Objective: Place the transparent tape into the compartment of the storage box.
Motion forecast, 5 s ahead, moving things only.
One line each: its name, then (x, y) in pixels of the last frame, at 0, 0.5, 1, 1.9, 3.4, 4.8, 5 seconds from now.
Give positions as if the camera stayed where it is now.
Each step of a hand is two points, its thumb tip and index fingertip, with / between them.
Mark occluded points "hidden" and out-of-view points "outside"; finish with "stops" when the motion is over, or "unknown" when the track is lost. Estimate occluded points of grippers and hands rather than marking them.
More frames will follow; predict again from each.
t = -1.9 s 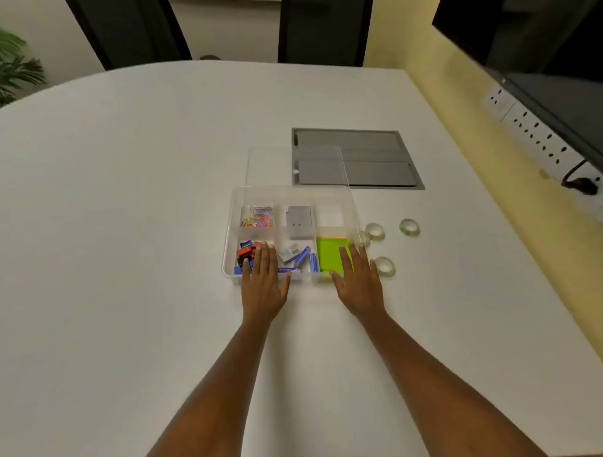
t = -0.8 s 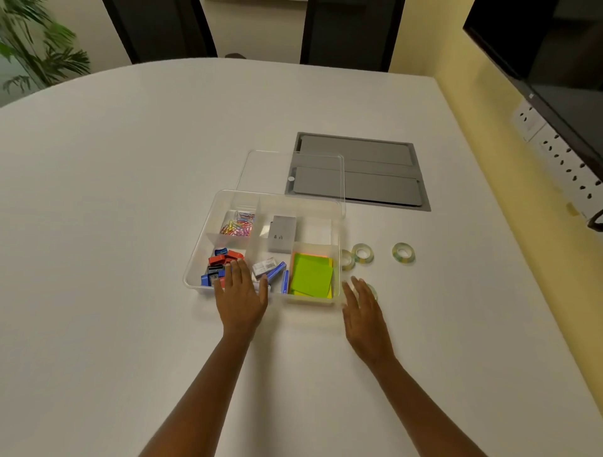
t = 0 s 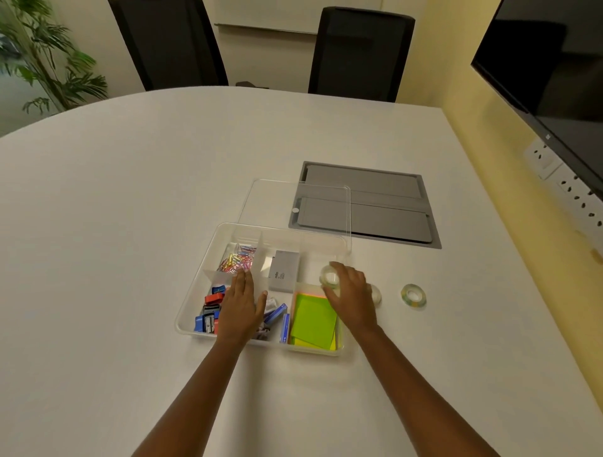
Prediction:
transparent tape roll: (330, 276) (317, 274) stops
transparent tape roll: (375, 295) (369, 285) (362, 275) (313, 282) stops
transparent tape roll: (351, 302) (351, 302) (351, 302) (353, 302) (328, 251) hidden hidden
transparent tape roll: (414, 296) (414, 296) (414, 296) (414, 296) (414, 296) (318, 244) (303, 251)
right hand: (325, 285)/(331, 264) (366, 288)/(359, 275) (365, 284)/(366, 281) (367, 313)/(355, 295) (341, 258)/(333, 250) (320, 254)/(325, 250) (319, 249)/(319, 247)

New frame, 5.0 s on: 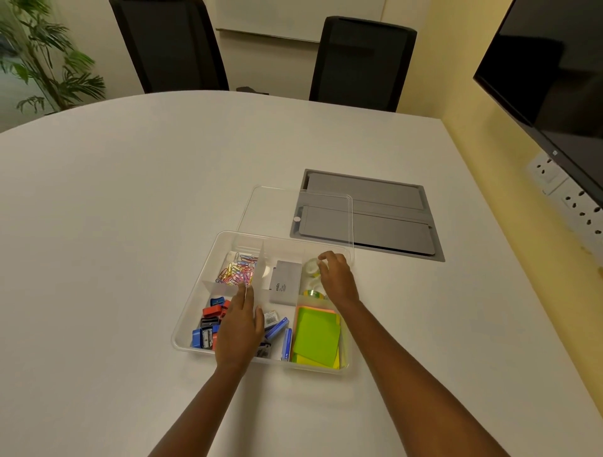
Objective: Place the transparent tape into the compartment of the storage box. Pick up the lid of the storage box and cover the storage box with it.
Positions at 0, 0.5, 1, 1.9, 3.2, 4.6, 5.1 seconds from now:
transparent tape roll: (315, 295) (318, 303) (330, 325) hidden hidden hidden hidden
transparent tape roll: (313, 268) (337, 289) stops
clear storage box with stationery: (267, 302) (270, 308) (281, 334) (281, 334) (281, 334) (291, 329) (289, 322)
left hand: (258, 306)/(248, 284) (267, 313)/(255, 289) (274, 317)/(263, 314) (274, 318)/(260, 321) (276, 318)/(263, 325) (214, 294)/(212, 280) (226, 232)/(237, 240)
right hand: (322, 261)/(322, 259) (327, 305)/(323, 307) (330, 317)/(330, 316) (334, 315)/(340, 299) (355, 343)/(348, 320) (363, 305)/(373, 288) (350, 253)/(353, 250)

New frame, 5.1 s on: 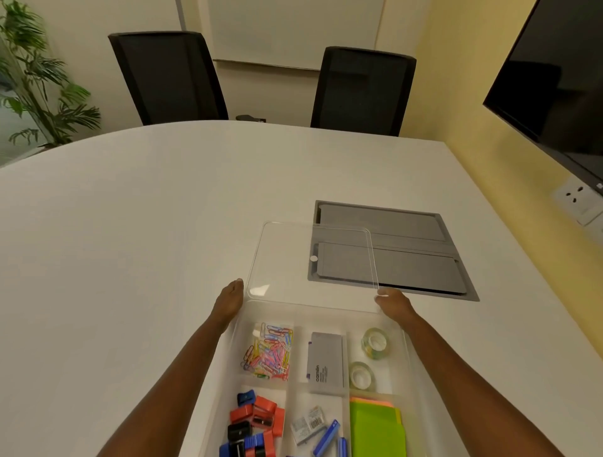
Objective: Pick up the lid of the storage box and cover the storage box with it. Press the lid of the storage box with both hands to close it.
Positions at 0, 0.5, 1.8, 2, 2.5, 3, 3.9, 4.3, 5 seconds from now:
clear plastic box lid: (314, 265) (318, 264) (358, 296) (354, 342) (317, 388) (323, 396) (322, 414) (324, 413) (318, 400)
left hand: (239, 282)/(253, 292) (244, 286)/(246, 272) (240, 328)/(247, 345) (233, 337)/(227, 321) (203, 410)/(203, 380) (221, 399)/(222, 379) (205, 433)/(202, 428) (271, 447)/(236, 377) (273, 379)/(249, 382)
right hand: (378, 299)/(379, 293) (383, 296)/(379, 290) (490, 339)/(485, 323) (476, 370)/(480, 378) (417, 400)/(414, 397) (417, 431)/(418, 405) outside (377, 452)/(390, 429) (374, 381)/(387, 366)

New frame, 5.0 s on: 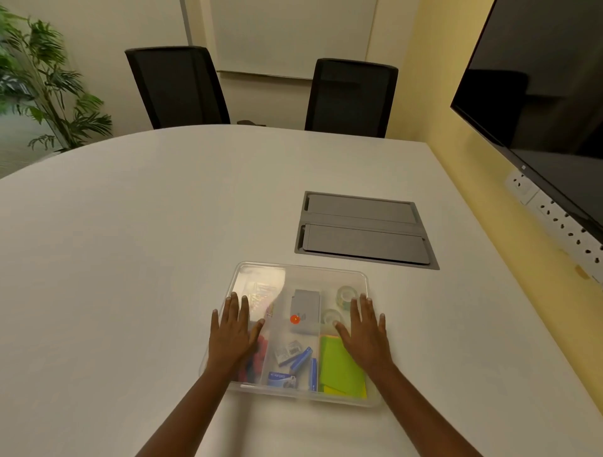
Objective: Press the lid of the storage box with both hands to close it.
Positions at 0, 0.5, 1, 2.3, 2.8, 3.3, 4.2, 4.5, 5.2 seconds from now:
clear plastic box lid: (295, 328) (295, 329) (293, 326) (295, 329) (296, 330) (295, 327) (301, 295) (304, 285) (304, 285)
clear storage box with stationery: (295, 335) (295, 335) (295, 335) (295, 335) (295, 335) (295, 334) (301, 303) (304, 292) (304, 292)
left hand: (261, 313)/(243, 324) (264, 295)/(249, 303) (264, 284)/(249, 293) (272, 273)/(261, 276) (266, 284)/(253, 290) (281, 370)/(268, 326) (274, 375)/(280, 298) (279, 363)/(285, 288) (301, 295)/(280, 273)
right hand: (337, 310)/(354, 312) (341, 296)/(359, 274) (338, 292)/(355, 271) (302, 279)/(315, 264) (322, 290)/(335, 282) (313, 360)/(326, 346) (311, 373)/(320, 302) (317, 366)/(321, 294) (312, 293)/(329, 280)

